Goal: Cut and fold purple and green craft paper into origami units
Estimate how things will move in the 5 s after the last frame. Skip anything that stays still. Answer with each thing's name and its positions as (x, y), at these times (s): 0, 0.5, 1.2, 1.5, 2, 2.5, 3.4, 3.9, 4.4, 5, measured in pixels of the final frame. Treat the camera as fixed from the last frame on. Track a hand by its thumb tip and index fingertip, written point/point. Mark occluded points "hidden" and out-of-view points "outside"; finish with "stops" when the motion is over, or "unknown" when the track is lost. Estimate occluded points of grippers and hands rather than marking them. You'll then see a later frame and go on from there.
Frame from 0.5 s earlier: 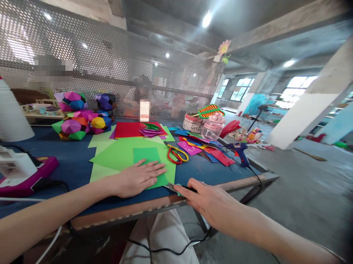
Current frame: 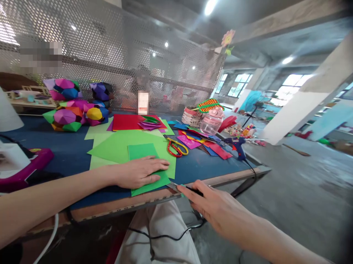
black utility knife: (185, 189) (182, 194) (176, 196) (171, 197) (166, 200) (161, 201) (156, 203) (154, 202) (179, 178) hidden
green paper sheet: (148, 169) (147, 169) (146, 168) (146, 168) (146, 167) (145, 167) (146, 168) (145, 168) (145, 168) (143, 161)
right hand: (204, 205)/(178, 187) (203, 211)/(175, 191) (196, 218)/(167, 194) (195, 221)/(164, 194) (187, 226)/(158, 197) (179, 227)/(153, 199) (175, 228)/(148, 200) (177, 231)/(147, 201) (185, 189)/(170, 170) (169, 153)/(165, 148)

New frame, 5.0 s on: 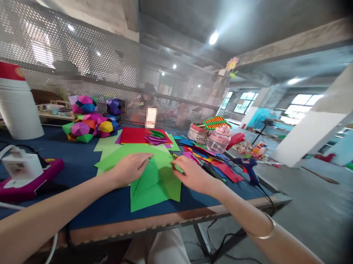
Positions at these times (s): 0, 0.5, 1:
green paper sheet: (148, 177) (147, 169) (150, 148)
left hand: (150, 162)/(155, 156) (152, 161)/(152, 161) (138, 144)/(135, 144)
right hand: (175, 171)/(171, 164) (154, 177)/(152, 163) (162, 145)/(168, 152)

